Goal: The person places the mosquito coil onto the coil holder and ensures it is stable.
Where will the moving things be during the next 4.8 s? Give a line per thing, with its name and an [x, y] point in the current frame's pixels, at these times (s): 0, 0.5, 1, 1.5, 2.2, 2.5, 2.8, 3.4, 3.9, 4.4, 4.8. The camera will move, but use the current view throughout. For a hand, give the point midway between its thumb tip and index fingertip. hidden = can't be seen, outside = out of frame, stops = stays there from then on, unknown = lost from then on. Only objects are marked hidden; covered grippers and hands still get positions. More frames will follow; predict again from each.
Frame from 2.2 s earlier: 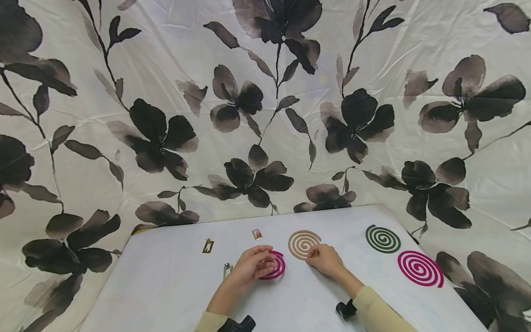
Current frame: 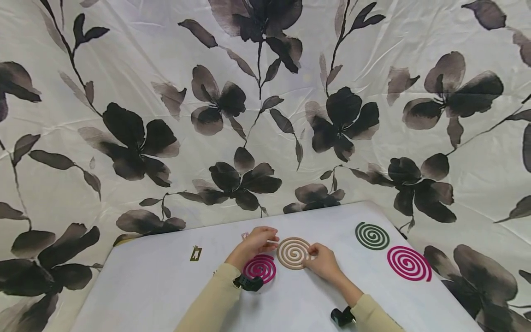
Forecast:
tan spiral mosquito coil: [294, 254] [294, 253] [294, 253] [294, 253] [295, 254] [293, 250] [291, 244] [289, 239] [281, 242] [273, 248] [268, 253]
left hand: [269, 231] [269, 234] [271, 239] [274, 242] [274, 242] [273, 241] [272, 235] [271, 228] [261, 232] [254, 239] [248, 245]
right hand: [296, 255] [297, 256] [298, 254] [298, 255] [298, 252] [298, 244] [295, 238] [293, 233] [284, 234] [277, 240] [272, 244]

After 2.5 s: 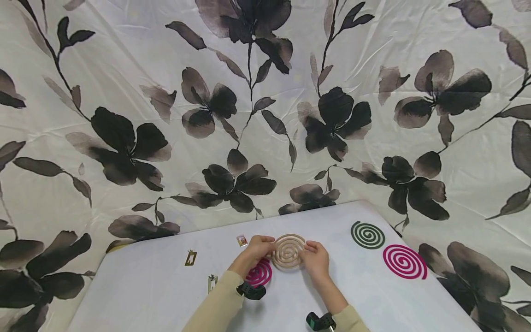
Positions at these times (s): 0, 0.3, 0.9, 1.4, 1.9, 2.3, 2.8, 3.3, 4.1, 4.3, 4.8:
tan spiral mosquito coil: [289, 252] [286, 245] [284, 240] [276, 243] [268, 251] [263, 255] [259, 261] [252, 266] [243, 272] [241, 272] [235, 275]
left hand: [268, 243] [268, 237] [266, 230] [256, 234] [249, 242] [242, 247] [240, 255] [234, 261] [225, 268] [223, 268] [217, 272]
right hand: [293, 245] [291, 239] [288, 234] [279, 236] [272, 242] [266, 247] [261, 253] [253, 258] [240, 265] [237, 267] [232, 270]

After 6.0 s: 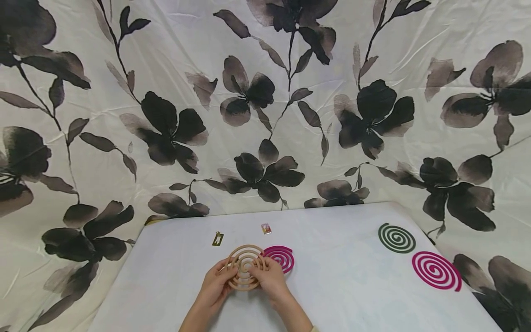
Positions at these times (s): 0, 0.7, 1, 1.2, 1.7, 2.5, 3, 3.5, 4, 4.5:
tan spiral mosquito coil: [246, 267] [240, 267] [237, 264] [237, 263] [233, 258] [234, 254] stops
left hand: [230, 261] [224, 261] [224, 260] [223, 257] [220, 253] [222, 249] stops
right hand: [242, 263] [235, 264] [233, 261] [232, 259] [229, 256] [229, 251] stops

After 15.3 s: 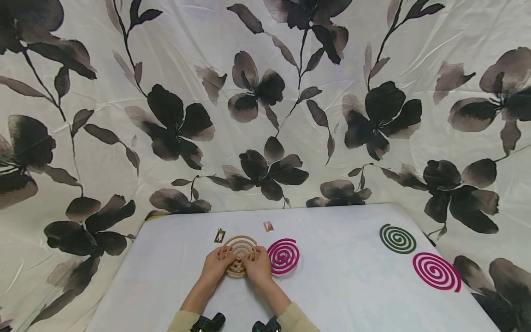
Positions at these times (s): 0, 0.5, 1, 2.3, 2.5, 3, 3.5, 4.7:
left hand: [228, 250] [226, 249] [225, 249] [220, 256] [219, 257] [217, 264] [220, 270] [252, 259]
right hand: [240, 251] [243, 251] [243, 254] [241, 261] [243, 264] [244, 271] [257, 269] [309, 247]

